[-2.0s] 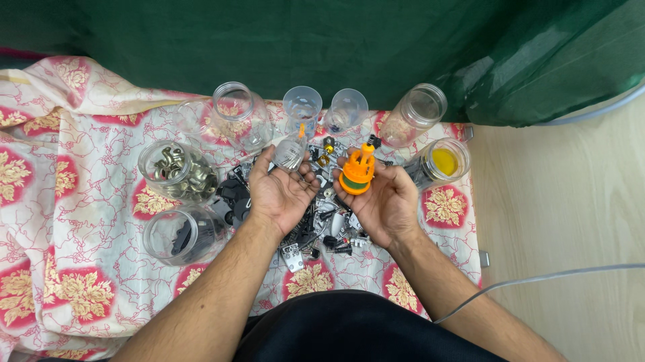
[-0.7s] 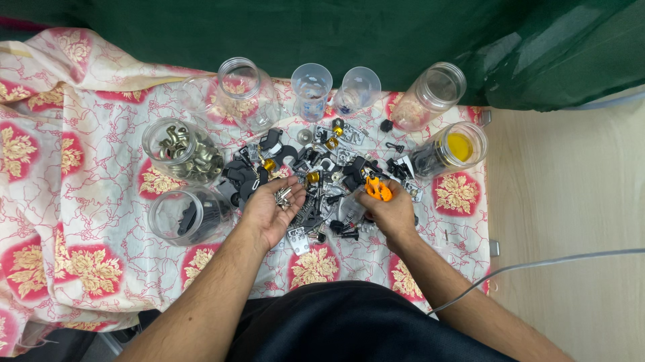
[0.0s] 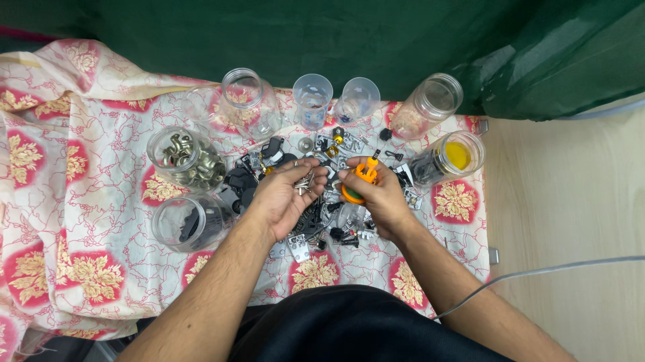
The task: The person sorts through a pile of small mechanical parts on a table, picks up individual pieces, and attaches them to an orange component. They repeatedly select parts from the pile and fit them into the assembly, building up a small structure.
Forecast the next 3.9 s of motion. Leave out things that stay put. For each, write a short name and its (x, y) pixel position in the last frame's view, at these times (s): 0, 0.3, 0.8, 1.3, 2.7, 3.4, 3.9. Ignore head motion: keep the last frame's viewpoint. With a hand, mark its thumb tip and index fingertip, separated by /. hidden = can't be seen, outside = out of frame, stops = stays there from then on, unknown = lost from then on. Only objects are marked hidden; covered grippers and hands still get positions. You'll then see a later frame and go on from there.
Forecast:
orange screwdriver bit holder: (361, 180) (363, 176) (349, 179) (354, 180) (347, 206) (329, 205) (324, 191)
bunch of silver screwdriver bits: (302, 184) (303, 179) (312, 177) (316, 183) (280, 262) (282, 239) (286, 221)
left hand: (306, 165)/(316, 163) (290, 155)/(315, 158) (302, 162)/(327, 152) (305, 169)/(332, 161) (279, 245)/(285, 247) (280, 223)/(289, 225) (283, 204)/(292, 207)
right hand: (345, 174)/(348, 165) (339, 178)/(342, 170) (326, 186)/(335, 175) (331, 186)/(338, 188) (336, 212)/(346, 203) (325, 212)/(332, 207) (319, 194)/(316, 180)

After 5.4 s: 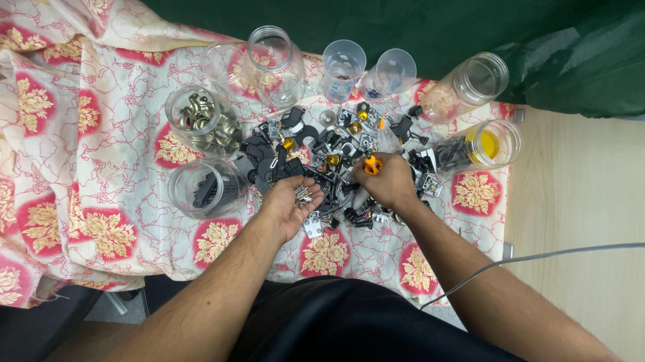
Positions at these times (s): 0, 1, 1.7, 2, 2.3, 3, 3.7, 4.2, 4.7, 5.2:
orange screwdriver bit holder: (373, 165) (345, 173) (374, 179) (373, 174) (370, 149) (368, 160) (387, 157) (368, 154) (372, 154) (344, 184)
left hand: (300, 178)/(310, 181) (302, 181)/(303, 173) (310, 169)/(319, 173) (302, 180)/(311, 185) (297, 188)/(305, 190) (292, 179)/(300, 184) (295, 181)/(303, 185) (292, 184)/(300, 187) (303, 176)/(313, 178) (301, 171)/(311, 172)
right hand: (354, 172)/(362, 171) (344, 181)/(349, 169) (346, 175)/(349, 179) (358, 175)/(365, 171) (373, 159)/(370, 144) (367, 164)/(368, 152) (379, 161)/(387, 150) (361, 164)/(366, 151) (359, 161)/(371, 153) (324, 191)/(333, 189)

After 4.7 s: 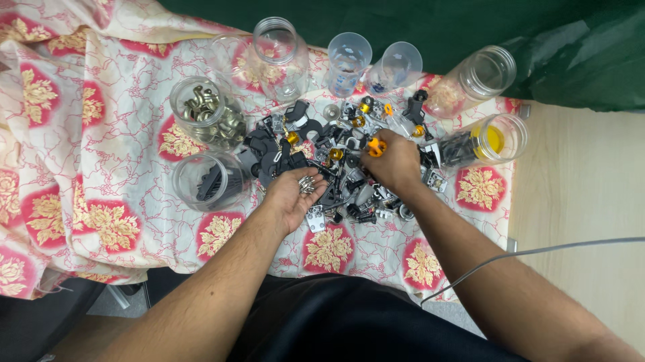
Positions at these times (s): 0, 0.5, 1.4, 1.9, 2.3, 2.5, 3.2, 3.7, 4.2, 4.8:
orange screwdriver bit holder: (376, 148) (347, 178) (364, 190) (369, 219) (388, 197) (386, 192) (343, 197) (398, 214) (393, 218) (397, 208)
bunch of silver screwdriver bits: (306, 184) (307, 179) (289, 202) (297, 218) (302, 214) (304, 204) (300, 217) (334, 201) (342, 196) (343, 201)
left hand: (306, 170)/(316, 172) (305, 165)/(315, 167) (288, 190)/(297, 189) (298, 205)/(306, 208) (304, 201)/(312, 203) (306, 190)/(312, 192) (305, 204)/(310, 207) (338, 203)/(343, 200) (337, 201)/(349, 189) (322, 197)/(328, 184)
right hand: (362, 156)/(375, 147) (328, 185)/(336, 183) (347, 185)/(340, 181) (352, 219)/(342, 216) (371, 193)/(363, 184) (368, 187)/(363, 177) (329, 200)/(320, 181) (379, 214)/(381, 210) (373, 217)/(375, 211) (382, 212)/(386, 199)

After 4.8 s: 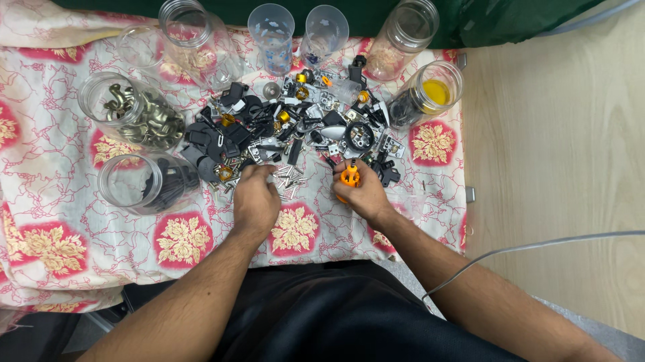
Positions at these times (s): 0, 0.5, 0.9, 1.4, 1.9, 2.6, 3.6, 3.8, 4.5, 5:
orange screwdriver bit holder: (349, 179) (345, 165) (340, 165) (329, 141) (320, 143) (318, 150) (325, 146) (326, 146) (344, 156) (354, 165)
left hand: (269, 184)/(273, 169) (267, 178)/(271, 176) (291, 168)/(293, 151) (309, 145)/(309, 136) (302, 149)/(287, 146) (302, 159)/(297, 149) (309, 165)/(315, 144) (312, 163)/(318, 143) (279, 193)/(282, 185) (281, 178)/(283, 173)
right hand: (334, 187)/(336, 173) (329, 176)/(337, 159) (325, 179)/(330, 156) (316, 163)/(326, 129) (306, 163)/(318, 129) (303, 170)/(317, 136) (310, 165)/(318, 137) (312, 164)/(319, 136) (332, 171)/(343, 149) (342, 178)/(354, 158)

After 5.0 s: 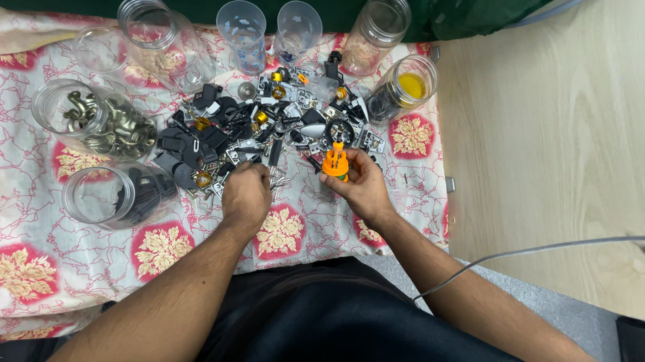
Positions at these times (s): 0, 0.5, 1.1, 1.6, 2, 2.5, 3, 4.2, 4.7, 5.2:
orange screwdriver bit holder: (336, 163) (331, 151) (299, 138) (299, 141) (300, 144) (303, 141) (303, 140) (342, 162) (338, 155) (327, 142)
left hand: (265, 180)/(266, 175) (256, 171)/(259, 169) (273, 144)/(269, 132) (281, 147)/(280, 133) (281, 153)/(282, 140) (289, 166)/(290, 148) (277, 162)/(282, 141) (269, 195)/(267, 194) (257, 188)/(257, 189) (269, 154)/(273, 144)
right hand: (325, 176)/(336, 157) (320, 167)/(331, 145) (289, 159)/(297, 128) (287, 162)/(293, 129) (288, 164)/(293, 131) (293, 160)/(298, 127) (294, 158)/(300, 128) (329, 175)/(343, 154) (325, 171)/(338, 148) (313, 160)/(323, 138)

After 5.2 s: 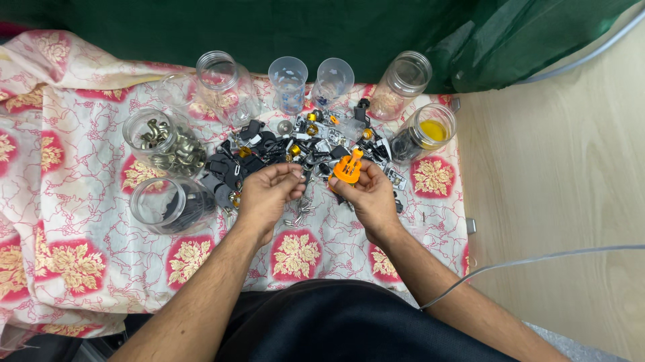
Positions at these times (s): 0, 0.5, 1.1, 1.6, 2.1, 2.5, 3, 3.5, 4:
orange screwdriver bit holder: (349, 168) (334, 160) (330, 150) (332, 142) (332, 140) (329, 138) (329, 130) (327, 113) (323, 127)
left hand: (298, 176)/(301, 169) (308, 157)/(313, 146) (311, 149)/(317, 139) (317, 140)/(320, 128) (315, 140)/(316, 131) (312, 138)/(311, 131) (310, 132)/(311, 127) (307, 114)/(309, 113) (305, 132)/(305, 127)
right hand: (335, 182)/(346, 165) (322, 178)/(331, 154) (319, 167)/(325, 140) (320, 159)/(325, 130) (321, 156)/(328, 126) (318, 158)/(326, 128) (318, 152)/(325, 118) (314, 134)/(325, 98) (311, 148)/(322, 113)

